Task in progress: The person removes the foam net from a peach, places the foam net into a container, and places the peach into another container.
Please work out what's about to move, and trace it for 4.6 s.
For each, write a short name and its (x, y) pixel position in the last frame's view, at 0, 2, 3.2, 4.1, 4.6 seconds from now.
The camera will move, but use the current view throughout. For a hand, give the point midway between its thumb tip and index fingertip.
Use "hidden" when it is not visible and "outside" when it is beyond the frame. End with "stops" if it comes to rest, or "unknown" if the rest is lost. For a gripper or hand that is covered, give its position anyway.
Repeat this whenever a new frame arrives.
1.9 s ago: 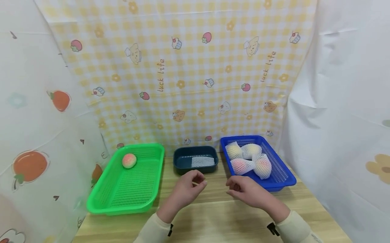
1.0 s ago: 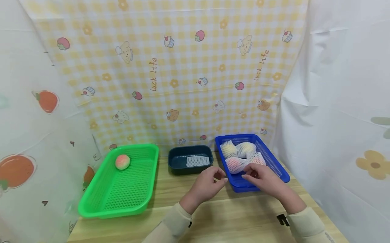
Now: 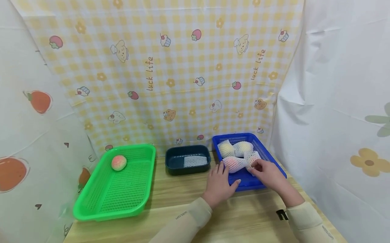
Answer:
white foam net: (254, 158) (254, 167) (252, 167) (252, 167) (253, 157)
right hand: (248, 170) (250, 163) (249, 167) (250, 165) (251, 152)

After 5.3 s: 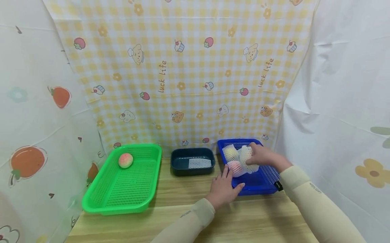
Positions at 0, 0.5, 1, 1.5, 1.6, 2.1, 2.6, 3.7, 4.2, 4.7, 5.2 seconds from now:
yellow-pink peach: (249, 161) (231, 163) (204, 173) (194, 177) (193, 177) (193, 192) (193, 194) (196, 194) stops
white foam net: (248, 162) (230, 163) (202, 173) (192, 177) (191, 177) (191, 192) (191, 195) (195, 194) stops
left hand: (236, 176) (209, 172) (181, 171) (174, 173) (174, 173) (176, 174) (176, 175) (177, 177) stops
right hand: (246, 155) (226, 161) (201, 175) (191, 179) (191, 180) (191, 194) (189, 196) (196, 189) (200, 188) (199, 190) (194, 190)

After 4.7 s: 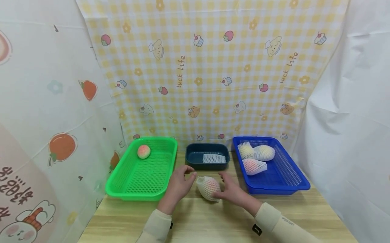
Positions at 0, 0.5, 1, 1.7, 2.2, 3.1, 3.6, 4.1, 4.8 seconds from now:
yellow-pink peach: (210, 188) (210, 187) (209, 185) (218, 177) (220, 178) (218, 181) (215, 180) (209, 179) (206, 178)
white foam net: (208, 188) (208, 186) (208, 184) (216, 176) (217, 178) (215, 180) stops
left hand: (193, 173) (193, 173) (193, 173) (201, 177) (207, 179) (209, 181) (210, 181) (206, 181) (204, 179)

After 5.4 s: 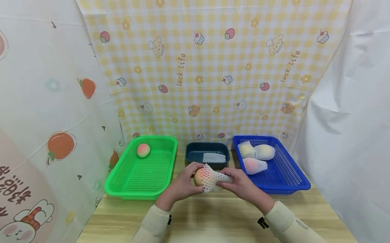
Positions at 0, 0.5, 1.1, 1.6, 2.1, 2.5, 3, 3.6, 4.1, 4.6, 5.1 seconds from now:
yellow-pink peach: (204, 178) (203, 179) (201, 178) (199, 178) (197, 177) stops
white foam net: (213, 178) (216, 178) (212, 166) (206, 152) (201, 143) (196, 141) (196, 145) (194, 157) (197, 158) (197, 158) (201, 157)
left hand: (204, 179) (205, 179) (202, 178) (200, 177) (198, 177) (196, 177) stops
right hand: (215, 183) (214, 182) (219, 169) (211, 153) (204, 145) (199, 141) (198, 144) (195, 159) (197, 160) (197, 160) (199, 155)

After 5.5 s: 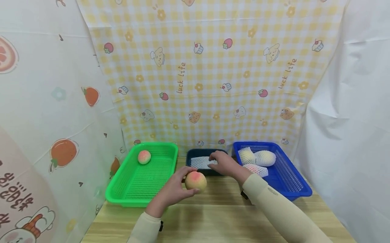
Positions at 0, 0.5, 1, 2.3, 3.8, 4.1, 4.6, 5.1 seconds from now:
yellow-pink peach: (196, 182) (197, 182) (196, 183) (168, 168) (152, 146) (153, 147) (157, 154) (158, 156)
left hand: (197, 181) (198, 182) (198, 182) (168, 167) (150, 143) (151, 145) (154, 152) (155, 154)
right hand: (207, 164) (211, 175) (215, 184) (215, 198) (216, 206) (217, 206) stops

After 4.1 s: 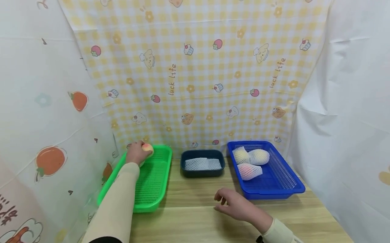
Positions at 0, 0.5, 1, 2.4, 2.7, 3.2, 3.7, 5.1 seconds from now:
yellow-pink peach: (146, 150) (150, 157) (152, 159) stops
left hand: (145, 148) (148, 155) (149, 157) (149, 156) (158, 146) (184, 164) (195, 184) (231, 183)
right hand: (213, 207) (213, 208) (214, 209) (217, 209) (219, 204) (227, 197) (225, 198) (253, 188)

